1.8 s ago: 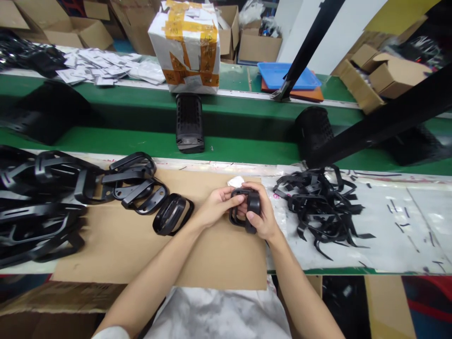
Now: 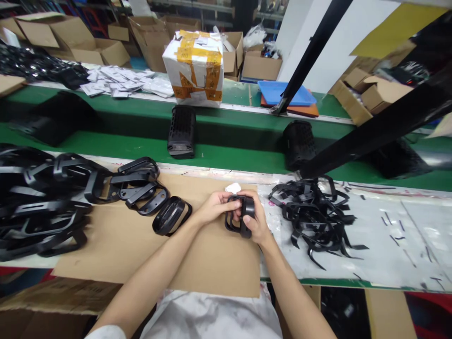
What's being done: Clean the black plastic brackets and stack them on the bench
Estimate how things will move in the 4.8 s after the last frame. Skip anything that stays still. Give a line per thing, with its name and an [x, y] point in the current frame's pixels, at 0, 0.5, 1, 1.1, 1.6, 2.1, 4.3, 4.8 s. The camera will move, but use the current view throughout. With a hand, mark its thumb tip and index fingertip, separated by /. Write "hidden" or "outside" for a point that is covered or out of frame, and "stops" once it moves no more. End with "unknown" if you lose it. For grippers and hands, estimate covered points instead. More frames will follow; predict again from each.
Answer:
left hand: [242, 203]/[239, 206] [244, 207]/[234, 203] [243, 203]/[241, 203] [243, 203]/[242, 203] [241, 202]/[239, 202] [237, 193]/[236, 204] unknown
right hand: [244, 216]/[240, 195] [244, 217]/[240, 195] [244, 218]/[241, 195] [244, 218]/[242, 193] [248, 217]/[245, 197] [248, 218]/[243, 198] [230, 223]/[226, 198] [237, 225]/[248, 191]

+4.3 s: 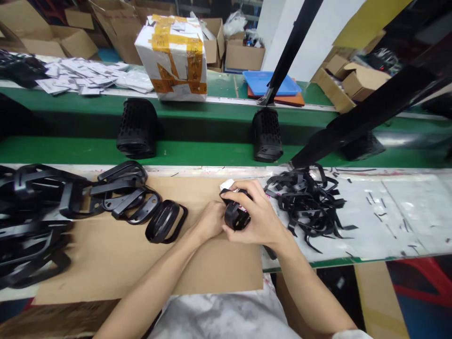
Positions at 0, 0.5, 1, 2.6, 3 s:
black plastic bracket with handle: [236, 211] hidden hidden [236, 195] [236, 194]
hammer with white wrapped head: [227, 186] [227, 186] [265, 219] [270, 230] [272, 228]
right hand: [229, 223]/[221, 198] [235, 225]/[243, 189] [266, 216]/[260, 220] [264, 243]/[262, 223] [267, 241]/[269, 221]

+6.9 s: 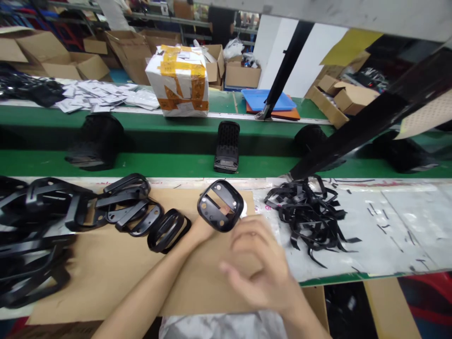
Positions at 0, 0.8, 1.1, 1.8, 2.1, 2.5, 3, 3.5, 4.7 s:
black plastic bracket with handle: [221, 212] [237, 221] [236, 216] [240, 217] [237, 220] [231, 219] [236, 215] stops
hammer with white wrapped head: [259, 240] [259, 240] [259, 240] [259, 240] [259, 240] [260, 232] [261, 258] [258, 251] [251, 250]
right hand: [222, 275]/[217, 264] [239, 221]/[238, 214] [234, 213]/[235, 214] [243, 210]/[250, 218] [245, 212]/[246, 217] [260, 236]/[261, 235] [264, 260]/[258, 262] [259, 256]/[252, 246] [259, 259]/[258, 240]

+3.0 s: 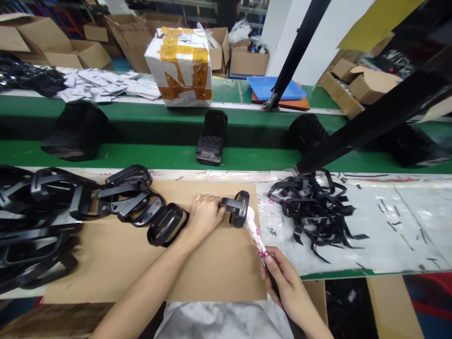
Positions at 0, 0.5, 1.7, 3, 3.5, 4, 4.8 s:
black plastic bracket with handle: [238, 208] [240, 206] [241, 207] hidden [220, 207] [231, 203] [239, 202]
hammer with white wrapped head: [263, 251] [260, 245] [253, 243] [250, 206] [250, 206] [262, 225] [263, 247]
right hand: [265, 254]/[259, 255] [260, 249]/[253, 239] [261, 253]/[260, 233] [245, 221]/[240, 211] [239, 219]/[234, 214] [255, 229]/[263, 217] [264, 258]/[258, 243]

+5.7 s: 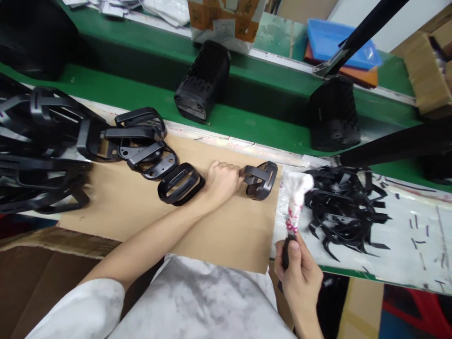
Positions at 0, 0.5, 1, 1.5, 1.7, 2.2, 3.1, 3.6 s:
black plastic bracket with handle: [260, 180] [257, 181] [246, 179] [237, 176] [232, 175] [249, 212] [293, 206] [284, 233]
hammer with white wrapped head: [292, 231] [265, 229] [281, 220] [273, 208] stops
right hand: [288, 240]/[280, 229] [269, 237]/[262, 227] [275, 235]/[274, 219] [279, 219]/[275, 208] [268, 206]/[261, 194] [258, 201]/[256, 189] [263, 204]/[251, 211] [259, 210]/[249, 216]

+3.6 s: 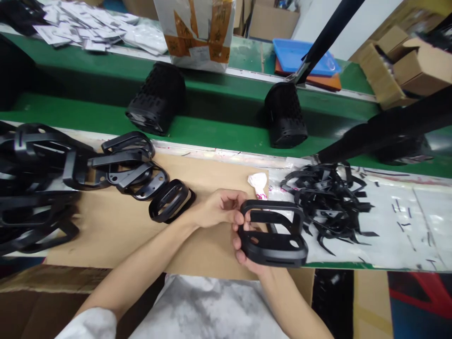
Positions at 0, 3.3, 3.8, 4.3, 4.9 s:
black plastic bracket with handle: [127, 169] [112, 162] [176, 158] [261, 188] [248, 187]
thin black strip: hidden hidden hidden [286, 187] [242, 200]
left hand: [247, 222]/[239, 216] [125, 163]/[133, 156] [152, 153]/[150, 137] [251, 178]/[253, 173] unknown
right hand: [248, 217]/[240, 223] [240, 231]/[234, 230] [265, 227]/[257, 226] [291, 184]/[285, 184] [255, 208]/[242, 202]

